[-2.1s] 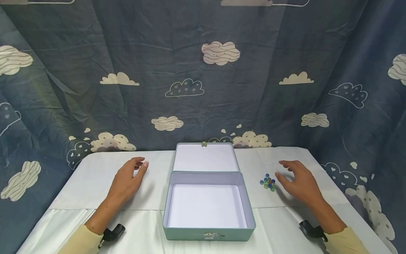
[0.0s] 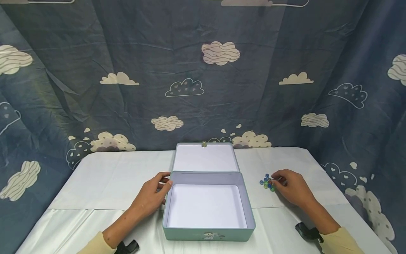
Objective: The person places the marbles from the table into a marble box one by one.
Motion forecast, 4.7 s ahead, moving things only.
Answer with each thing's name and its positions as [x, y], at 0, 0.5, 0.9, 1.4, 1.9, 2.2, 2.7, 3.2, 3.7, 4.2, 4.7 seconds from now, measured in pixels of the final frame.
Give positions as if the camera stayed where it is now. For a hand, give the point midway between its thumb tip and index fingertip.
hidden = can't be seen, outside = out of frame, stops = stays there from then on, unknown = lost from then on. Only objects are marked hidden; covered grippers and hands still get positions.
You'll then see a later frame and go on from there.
blue glass marble: hidden [272, 181] [272, 181] [272, 181] [272, 181] [271, 181] [271, 181] [273, 180] [271, 173] [264, 175] [255, 179]
right hand: [277, 179] [277, 181] [277, 181] [276, 182] [276, 182] [276, 182] [276, 182] [278, 181] [277, 173] [269, 175] [261, 180]

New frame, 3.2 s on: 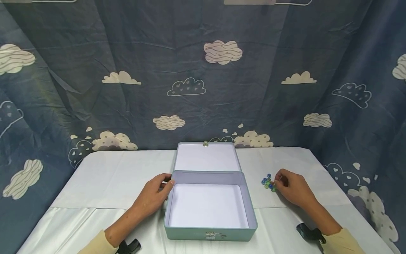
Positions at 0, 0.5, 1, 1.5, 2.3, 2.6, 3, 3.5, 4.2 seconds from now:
blue glass marble: [275, 180] [273, 173] [266, 175] [257, 179] [244, 190] [244, 192] [244, 193] [237, 203] [237, 203]
right hand: [280, 181] [279, 173] [271, 175] [263, 180] [249, 192] [248, 193] [249, 193] [249, 194] [259, 183]

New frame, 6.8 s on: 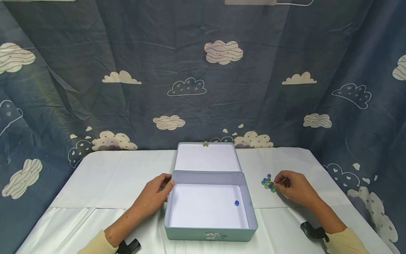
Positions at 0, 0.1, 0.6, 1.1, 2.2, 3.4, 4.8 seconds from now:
green glass marble: [274, 185] [274, 185] [274, 185] [274, 186] [271, 181] [251, 182] [208, 198]
right hand: [280, 184] [279, 184] [278, 185] [278, 187] [276, 180] [257, 180] [250, 187]

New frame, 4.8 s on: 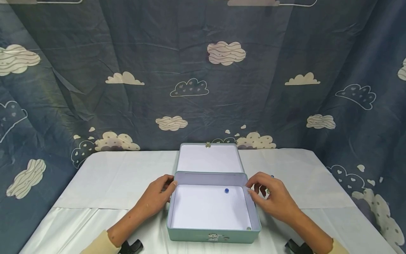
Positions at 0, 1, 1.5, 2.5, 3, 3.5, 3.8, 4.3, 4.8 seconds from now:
red glass marble: hidden hidden hidden [274, 184] [274, 183] [271, 180] [266, 180] [254, 179] [243, 182]
right hand: [253, 188] [273, 176] [279, 180] [280, 186] [280, 185] [276, 182] [272, 181] [259, 180] [249, 182]

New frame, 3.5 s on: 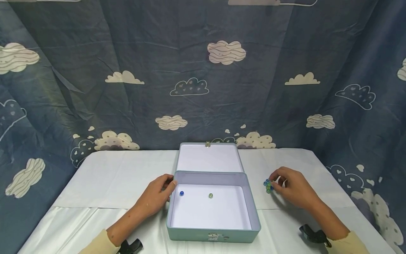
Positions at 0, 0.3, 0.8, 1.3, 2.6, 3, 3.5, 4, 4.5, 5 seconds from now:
red glass marble: [271, 180] [266, 180] [254, 179] [244, 181] [223, 176] [218, 177] [239, 194] stops
right hand: [275, 181] [271, 181] [259, 180] [249, 182] [229, 179] [224, 180] [223, 180] [234, 180] [251, 178] [264, 176]

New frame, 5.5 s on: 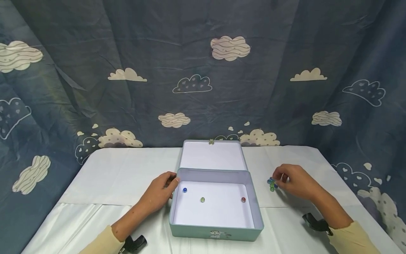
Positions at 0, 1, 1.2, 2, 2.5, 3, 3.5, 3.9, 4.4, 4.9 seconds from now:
dark blue glass marble: [276, 186] [276, 185] [275, 181] [259, 176] [250, 184] [249, 186] [190, 217] stops
right hand: [279, 181] [280, 185] [279, 182] [265, 178] [256, 185] [255, 186] [258, 184] [268, 175] [277, 179] [275, 188]

